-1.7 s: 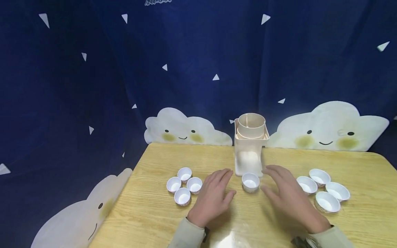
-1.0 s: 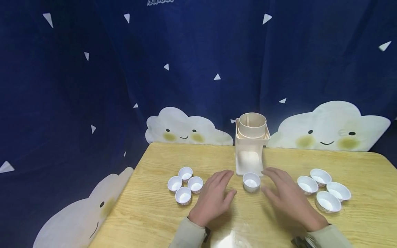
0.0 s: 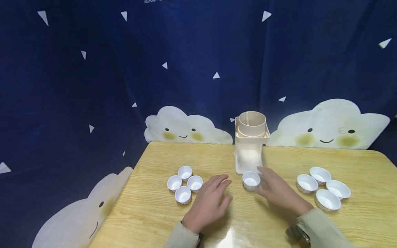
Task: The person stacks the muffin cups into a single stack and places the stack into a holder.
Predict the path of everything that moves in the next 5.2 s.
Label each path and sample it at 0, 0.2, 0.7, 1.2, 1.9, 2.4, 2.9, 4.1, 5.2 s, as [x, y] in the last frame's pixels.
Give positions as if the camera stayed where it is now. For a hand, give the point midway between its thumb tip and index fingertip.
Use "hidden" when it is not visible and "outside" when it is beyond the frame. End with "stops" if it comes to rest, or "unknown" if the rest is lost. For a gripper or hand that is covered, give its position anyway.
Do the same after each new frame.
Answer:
left hand: [232, 188] [232, 190] [230, 189] [226, 188] [222, 189] [222, 190] [213, 189] [190, 189] [186, 193]
right hand: [257, 178] [255, 177] [252, 178] stops

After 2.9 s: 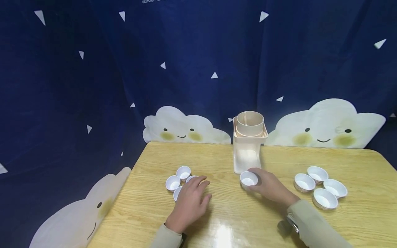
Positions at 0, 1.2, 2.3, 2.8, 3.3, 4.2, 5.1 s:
small white muffin cup: [177, 194] [177, 194] [182, 194] [185, 197] [185, 197] [187, 201] [188, 201]
left hand: [211, 189] [188, 189] [185, 193] [187, 197] [188, 196] [190, 199] [192, 202]

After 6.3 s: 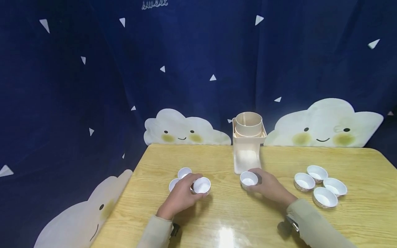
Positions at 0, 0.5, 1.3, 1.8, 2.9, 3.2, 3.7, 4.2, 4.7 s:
small white muffin cup: [202, 186] [203, 183] [213, 181] [217, 180] [232, 176] [233, 176] [238, 174] [241, 175] [245, 175]
left hand: [206, 187] [207, 183] [217, 180] [222, 179] [237, 178] [238, 177] [241, 174] [245, 174] [248, 175]

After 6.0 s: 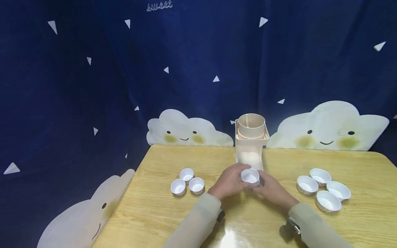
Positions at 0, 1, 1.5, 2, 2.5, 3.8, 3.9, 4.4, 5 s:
left hand: [254, 176] [254, 180] [254, 180] [253, 181] [254, 182] [245, 175] [240, 174] [226, 177] [223, 178]

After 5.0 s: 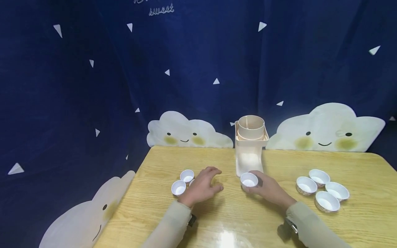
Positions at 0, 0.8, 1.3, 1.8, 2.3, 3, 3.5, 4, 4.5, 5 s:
left hand: [223, 179] [208, 176] [194, 175] [189, 170] [177, 177] [180, 185] [181, 188] stops

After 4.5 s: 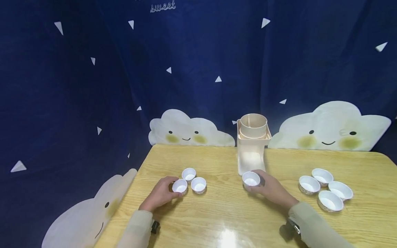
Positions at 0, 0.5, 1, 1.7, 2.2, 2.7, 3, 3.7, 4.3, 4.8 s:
small white muffin cup: [180, 187] [178, 186] [177, 182] [185, 176] [204, 174] [216, 174] [220, 175] [228, 174] [235, 173] [239, 171]
left hand: [182, 187] [180, 186] [179, 183] [187, 177] [206, 174] [218, 174] [222, 174] [230, 174] [237, 173] [241, 172]

